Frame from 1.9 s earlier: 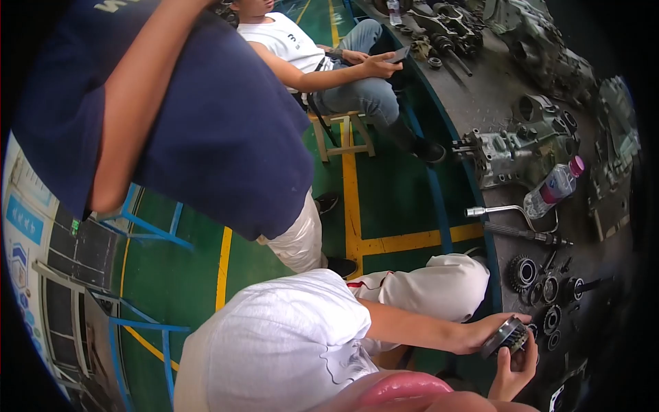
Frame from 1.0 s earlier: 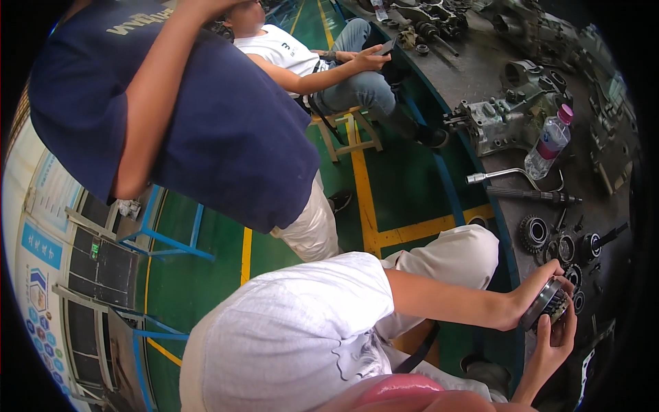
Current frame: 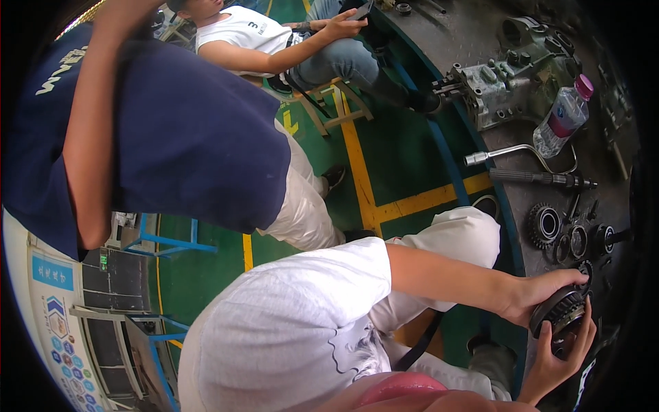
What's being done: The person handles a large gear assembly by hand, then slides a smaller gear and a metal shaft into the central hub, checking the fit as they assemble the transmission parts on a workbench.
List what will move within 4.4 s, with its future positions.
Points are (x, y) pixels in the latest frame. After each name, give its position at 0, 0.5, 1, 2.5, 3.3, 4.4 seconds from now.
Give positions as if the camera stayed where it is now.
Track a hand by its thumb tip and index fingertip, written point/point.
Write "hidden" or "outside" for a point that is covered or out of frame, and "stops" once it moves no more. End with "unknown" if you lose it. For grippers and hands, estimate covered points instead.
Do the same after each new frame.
left hand: (583, 277)/(578, 315) (576, 283)/(573, 307) (574, 279)/(572, 307) (570, 267)/(573, 296) (569, 272)/(569, 302) (569, 262)/(578, 294)
right hand: (553, 327)/(589, 299) (547, 325)/(581, 295) (548, 322)/(581, 293) (541, 324)/(585, 287) (535, 326)/(577, 293) (537, 320)/(580, 298)

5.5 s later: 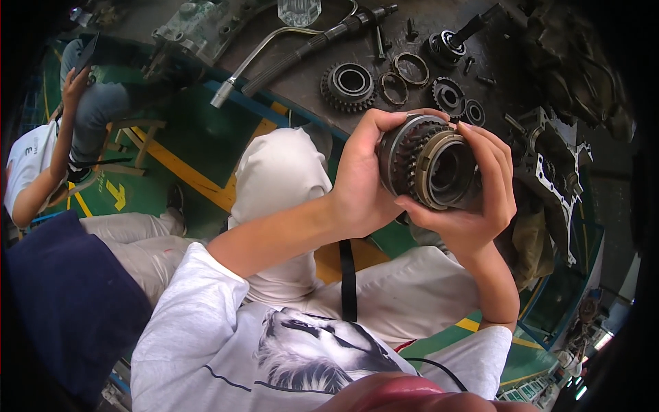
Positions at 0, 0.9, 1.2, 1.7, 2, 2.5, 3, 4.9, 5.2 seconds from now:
internally toothed steel synchronizer sleeve: (407, 153) (409, 157) (411, 160) (410, 163) (408, 162) (408, 161) (409, 163) (416, 174) (399, 161)
left hand: (394, 113)/(443, 120) (400, 112)/(442, 119) (402, 112)/(443, 122) (408, 113)/(446, 128) (405, 111)/(443, 125) (401, 114)/(442, 127) (404, 112)/(446, 127) (430, 128)/(450, 128) (414, 118)/(439, 115)
right hand: (404, 189)/(465, 125) (402, 186)/(458, 123) (404, 187)/(458, 124) (404, 190)/(459, 126) (402, 192)/(459, 124) (398, 197)/(455, 125) (399, 198)/(452, 124) (415, 189)/(457, 128) (405, 184)/(443, 117)

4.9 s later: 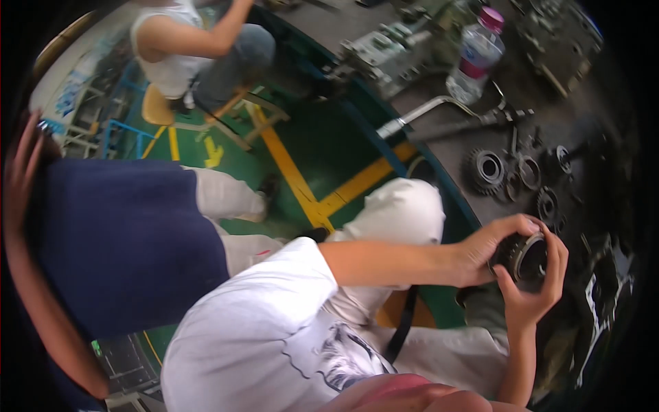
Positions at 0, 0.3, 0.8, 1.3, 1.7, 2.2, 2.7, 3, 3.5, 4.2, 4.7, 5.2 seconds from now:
steel gear with brass synchronizer ring: (526, 260) (517, 243) (525, 240) (525, 249) (534, 249) (546, 248) (520, 230) (514, 234) (514, 238) (512, 238) (500, 241) (513, 236)
internally toothed steel synchronizer sleeve: (507, 254) (498, 240) (504, 241) (529, 223) (549, 261) (547, 244) (518, 229) (514, 234) (516, 241) (513, 239) (502, 240) (512, 233)
left hand: (530, 222)/(541, 226) (520, 210)/(536, 214) (526, 200)/(539, 219) (528, 246)/(550, 194) (544, 272)/(557, 238) (556, 207)/(566, 227) (521, 188)/(536, 206) (515, 186)/(535, 208) (509, 186)/(534, 209) (501, 189)/(531, 209) (501, 197)/(526, 214) (513, 196)/(537, 216)
right hand: (499, 267)/(546, 227) (493, 260)/(539, 216) (504, 254)/(544, 213) (504, 248)/(535, 213) (519, 247)/(541, 220) (520, 254)/(553, 225) (496, 253)/(551, 200) (494, 256)/(544, 200) (486, 256)/(548, 207) (486, 259)/(541, 208) (489, 243)/(515, 197) (500, 240)/(531, 193)

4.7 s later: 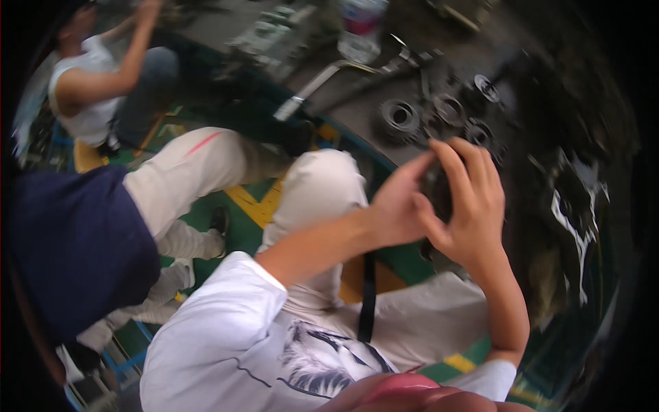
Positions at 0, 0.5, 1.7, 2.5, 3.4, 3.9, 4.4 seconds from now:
steel gear with brass synchronizer ring: (437, 193) (452, 185) (457, 191) (453, 191) (445, 185) (442, 188) (439, 189)
internally toothed steel synchronizer sleeve: (439, 191) (450, 182) (456, 190) (453, 191) (446, 186) (444, 189) (439, 191)
left hand: (428, 149)/(458, 160) (442, 146)/(473, 159) (448, 155)/(476, 166) (442, 150)/(469, 159) (419, 138)/(462, 147) (419, 140)/(462, 147) (416, 145)/(457, 148)
right hand: (425, 197)/(440, 145) (439, 192)/(458, 137) unknown

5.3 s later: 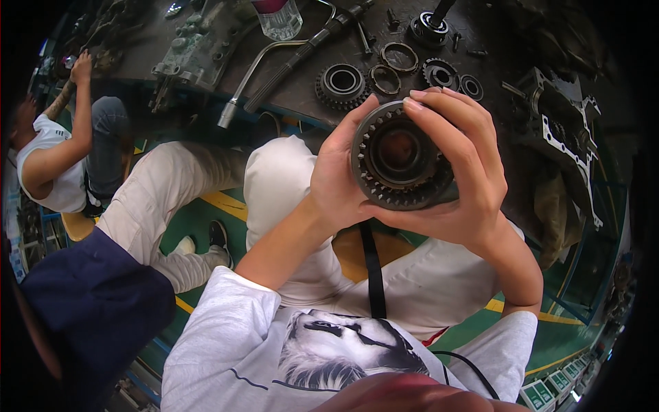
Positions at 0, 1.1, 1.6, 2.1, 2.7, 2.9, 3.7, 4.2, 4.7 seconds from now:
steel gear with brass synchronizer ring: (398, 151) (398, 145) (399, 149) (396, 146) (398, 157) (400, 155) (401, 154) (408, 161) (408, 163)
internally toothed steel synchronizer sleeve: (402, 156) (397, 148) (401, 152) (397, 148) (399, 159) (401, 157) (403, 156) (411, 164) (411, 167)
left hand: (349, 106)/(407, 104) (353, 103)/(406, 98) (365, 99)/(415, 96) (351, 102)/(407, 100) (363, 143)/(417, 128) (366, 133)/(417, 123) (362, 102)/(414, 106) (371, 105)/(424, 113) (376, 107)/(427, 119)
right hand: (391, 185)/(413, 106) (376, 177)/(410, 89) (379, 190)/(397, 82) (402, 197)/(423, 64) (405, 190)/(408, 108) (401, 195)/(412, 106) (401, 207)/(415, 104) (413, 212)/(418, 111) (411, 214)/(422, 115)

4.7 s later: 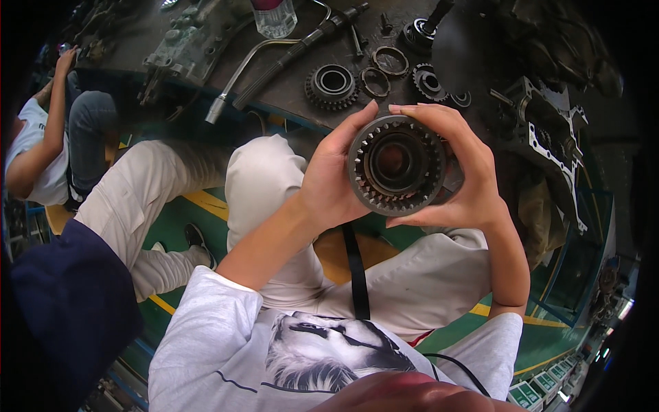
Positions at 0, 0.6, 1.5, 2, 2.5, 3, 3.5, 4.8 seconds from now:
steel gear with brass synchronizer ring: (393, 163) (393, 165) (390, 163) (391, 158) (387, 138) (418, 115) (424, 113) (443, 146)
internally toothed steel synchronizer sleeve: (396, 166) (395, 168) (392, 166) (393, 160) (395, 137) (427, 109) (428, 109) (449, 172)
left hand: (364, 107)/(413, 119) (356, 105)/(403, 116) (358, 120)/(395, 117) (355, 109)/(401, 114) (346, 93)/(404, 92) (386, 105)/(413, 98) (402, 116)/(400, 107) (418, 165)/(430, 120)
right hand: (395, 213)/(409, 114) (387, 202)/(397, 111) (383, 199)/(401, 111) (388, 192)/(402, 110) (388, 171)/(390, 96) (436, 105)/(428, 92) (444, 93)/(422, 95) (451, 191)/(459, 162)

